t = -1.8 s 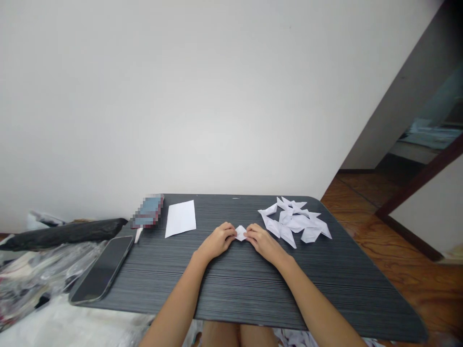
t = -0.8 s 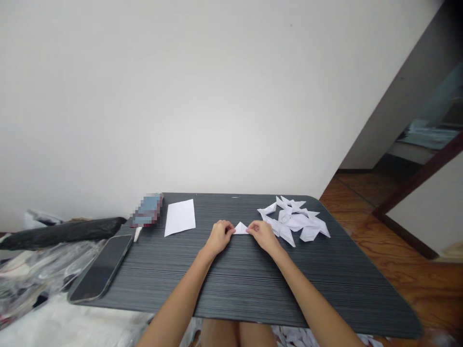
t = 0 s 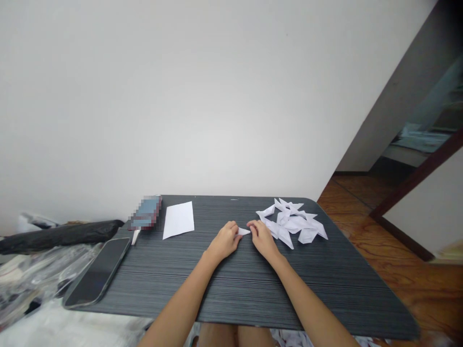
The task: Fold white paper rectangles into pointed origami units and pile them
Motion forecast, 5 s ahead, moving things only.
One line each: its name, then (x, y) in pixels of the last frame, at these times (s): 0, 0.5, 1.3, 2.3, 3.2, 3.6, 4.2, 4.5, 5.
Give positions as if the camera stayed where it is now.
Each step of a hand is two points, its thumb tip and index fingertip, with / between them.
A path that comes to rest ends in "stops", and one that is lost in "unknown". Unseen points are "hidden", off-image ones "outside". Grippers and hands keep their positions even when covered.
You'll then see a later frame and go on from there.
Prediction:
left hand: (241, 236)/(241, 237) (239, 229)/(241, 230) (238, 224)/(240, 225) (237, 224)/(236, 219) (245, 229)/(244, 244) (244, 230)/(243, 237) (240, 230)/(242, 224) stops
right hand: (252, 227)/(246, 227) (242, 227)/(241, 226) (240, 226)/(235, 223) (244, 229)/(237, 223) (244, 222)/(242, 226) (243, 225)/(244, 232) (242, 225)/(236, 226) (243, 225)/(237, 226) (245, 223)/(240, 224)

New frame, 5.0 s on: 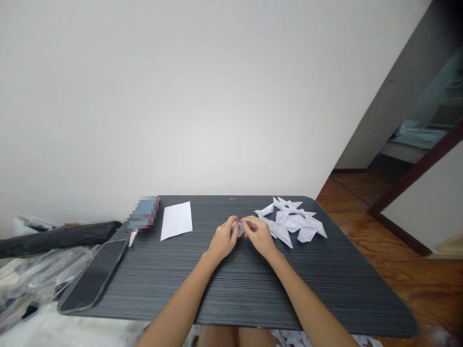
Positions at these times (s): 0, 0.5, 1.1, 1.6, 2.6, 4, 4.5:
left hand: (238, 227)/(241, 222) (234, 224)/(238, 215) (239, 234)/(240, 227) (237, 231)/(237, 226) (239, 231)/(237, 217) (234, 227)/(234, 238) (232, 228)/(234, 238)
right hand: (244, 223)/(239, 224) (248, 229)/(242, 231) (247, 234)/(242, 228) (247, 229)/(249, 231) (245, 231)/(248, 234) (245, 237)/(238, 237) (247, 235)/(237, 229)

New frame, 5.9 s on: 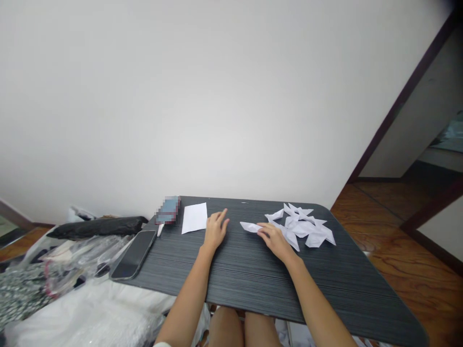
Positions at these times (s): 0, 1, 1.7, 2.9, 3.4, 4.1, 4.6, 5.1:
folded white origami boat: (251, 227) hidden (262, 219) stops
white paper sheet: (195, 218) (240, 224) (243, 238) (242, 245) (249, 245) (247, 244) (245, 240) (238, 235)
left hand: (227, 221)/(226, 210) (225, 219)/(228, 218) (240, 226)/(241, 226) (242, 226)/(244, 220) (244, 227)/(245, 224) (242, 226)/(243, 225) (238, 224)/(240, 223) (231, 219)/(232, 217)
right hand: (260, 232)/(256, 234) (262, 222)/(259, 222) (251, 228)/(246, 224) (253, 230)/(251, 233) (254, 228)/(253, 230) (255, 227)/(253, 225) (252, 229)/(252, 234) (244, 242)/(243, 246)

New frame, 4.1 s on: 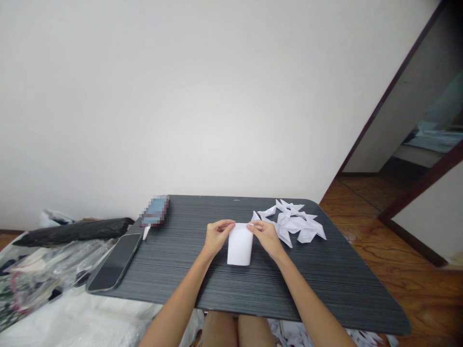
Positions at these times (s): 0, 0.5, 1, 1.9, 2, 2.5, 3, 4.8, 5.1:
white paper sheet: (240, 244) (238, 240) (230, 236) (241, 228) (240, 229) (239, 233) (242, 239) (244, 237) (243, 224)
left hand: (235, 226)/(236, 224) (231, 224)/(232, 222) (223, 218)/(224, 217) (232, 226)/(234, 235) (226, 218)/(231, 229) (231, 223)/(231, 233) (235, 225)/(234, 236) (232, 230)/(236, 232) (234, 224)/(235, 217)
right hand: (248, 226)/(246, 224) (245, 229)/(245, 233) (237, 243)/(236, 246) (249, 224)/(244, 225) (249, 224)/(244, 224) (246, 227)/(240, 226) (251, 222)/(245, 222) unknown

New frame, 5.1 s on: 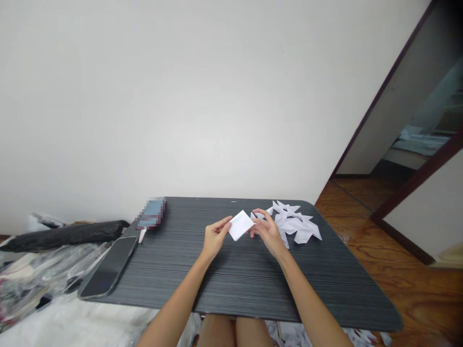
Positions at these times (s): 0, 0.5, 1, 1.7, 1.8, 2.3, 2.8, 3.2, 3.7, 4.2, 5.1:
white paper sheet: (241, 226) (240, 238) (242, 238) (244, 243) (244, 243) (250, 237) (253, 237) (247, 236) stops
left hand: (232, 225)/(233, 219) (236, 230)/(239, 223) (237, 231)/(238, 224) (238, 232)/(240, 234) (237, 230)/(239, 236) (249, 240)/(245, 244) (243, 232)/(244, 232) (240, 231)/(240, 235) (239, 230)/(239, 234) (236, 227)/(239, 232) (235, 225)/(238, 236)
right hand: (255, 221)/(251, 213) (247, 229)/(247, 228) (246, 229)/(245, 227) (246, 229)/(245, 229) (246, 229)/(245, 229) (253, 223)/(252, 223) (253, 222)/(252, 221) (249, 227)/(247, 219) (247, 229)/(245, 226) (245, 233)/(237, 228) (245, 237)/(236, 231)

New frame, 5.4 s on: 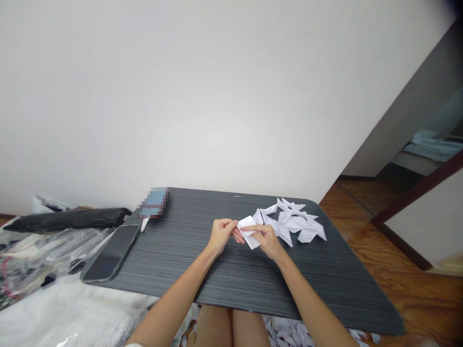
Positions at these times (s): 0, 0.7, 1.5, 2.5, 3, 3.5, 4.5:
white paper sheet: (249, 231) (248, 232) (248, 227) (250, 217) (250, 223) stops
left hand: (239, 220)/(240, 232) (240, 222)/(240, 232) (241, 222)/(241, 230) (241, 226)/(244, 224) (243, 228)/(247, 221) (243, 227)/(244, 216) (247, 230)/(245, 229)
right hand: (249, 232)/(241, 228) (248, 232)/(240, 228) (247, 226)/(243, 224) (250, 227)/(247, 223) (251, 224)/(252, 229) (250, 225)/(257, 217) (247, 229)/(249, 218)

